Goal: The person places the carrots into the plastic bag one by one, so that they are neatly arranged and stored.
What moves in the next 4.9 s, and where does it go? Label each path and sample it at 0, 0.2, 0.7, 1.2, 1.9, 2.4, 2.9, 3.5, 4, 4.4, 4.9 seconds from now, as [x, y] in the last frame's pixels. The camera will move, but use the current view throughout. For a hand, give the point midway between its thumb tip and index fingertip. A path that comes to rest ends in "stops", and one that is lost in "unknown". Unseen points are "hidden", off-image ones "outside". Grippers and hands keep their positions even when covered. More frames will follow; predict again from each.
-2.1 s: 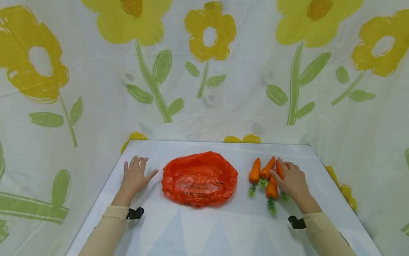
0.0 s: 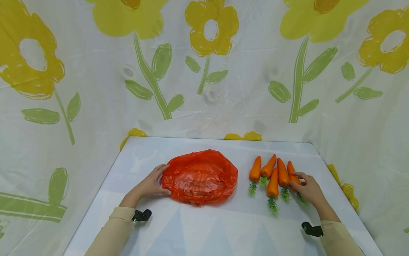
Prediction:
orange carrot with green leaves: [293, 176] [293, 176] [294, 177] [294, 178] [295, 178] [295, 177] [295, 174] [289, 171] [282, 170] [277, 169] [270, 167]
right hand: [290, 179] [291, 179] [292, 179] [292, 179] [294, 178] [294, 177] [293, 176] [288, 174] [281, 172] [275, 171] [269, 169]

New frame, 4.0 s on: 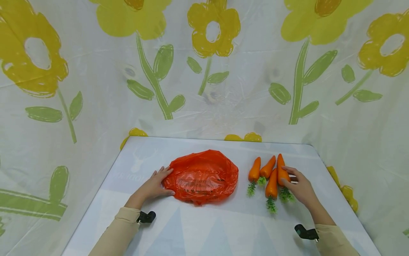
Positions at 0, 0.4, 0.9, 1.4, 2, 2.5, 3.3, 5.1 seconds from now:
orange carrot with green leaves: [282, 171] [277, 169] [270, 168] [263, 167] [257, 167] [252, 166] [244, 165] [225, 171]
right hand: [281, 173] [275, 172] [269, 170] [262, 169] [255, 169] [251, 169] [242, 169] [223, 175]

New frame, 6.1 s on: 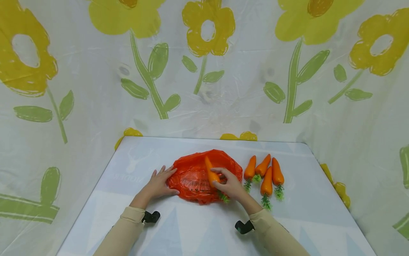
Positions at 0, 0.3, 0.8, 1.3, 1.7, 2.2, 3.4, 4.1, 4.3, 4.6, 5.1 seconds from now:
orange carrot with green leaves: [212, 174] [209, 174] [204, 175] [199, 176] [195, 176] [190, 176] [185, 178] stops
right hand: [210, 176] [207, 177] [202, 178] [197, 179] [191, 178] [186, 178] [180, 180] [182, 179] [183, 179] [184, 179] [187, 178]

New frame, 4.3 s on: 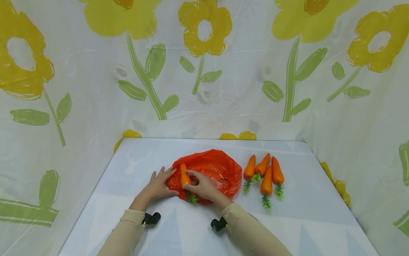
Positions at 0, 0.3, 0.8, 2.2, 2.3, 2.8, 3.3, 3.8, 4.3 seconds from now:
right hand: [182, 179] [184, 179] [187, 179] [200, 177] [201, 177] [207, 177] [213, 179] [220, 177] [226, 176]

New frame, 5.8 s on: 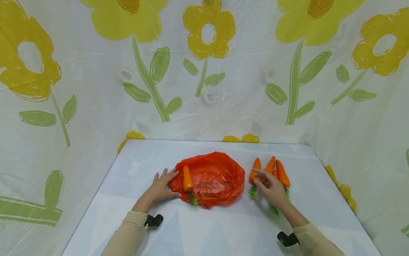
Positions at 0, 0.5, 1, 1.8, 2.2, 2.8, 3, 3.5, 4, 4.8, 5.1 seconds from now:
right hand: [253, 176] [259, 176] [266, 177] [279, 174] [283, 175] [279, 176] [279, 177] [280, 179] stops

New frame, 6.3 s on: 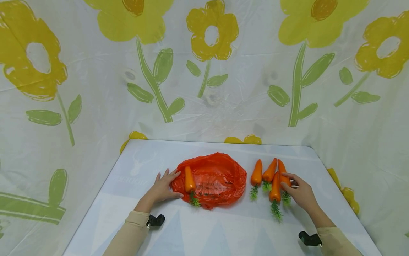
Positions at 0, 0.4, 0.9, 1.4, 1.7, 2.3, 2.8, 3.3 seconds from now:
orange carrot with green leaves: [284, 176] [281, 176] [276, 175] [272, 174] [271, 174] [266, 175] [260, 174] [256, 176]
right hand: [281, 179] [278, 178] [274, 178] [269, 178] [268, 178] [263, 179] [258, 180] [254, 182]

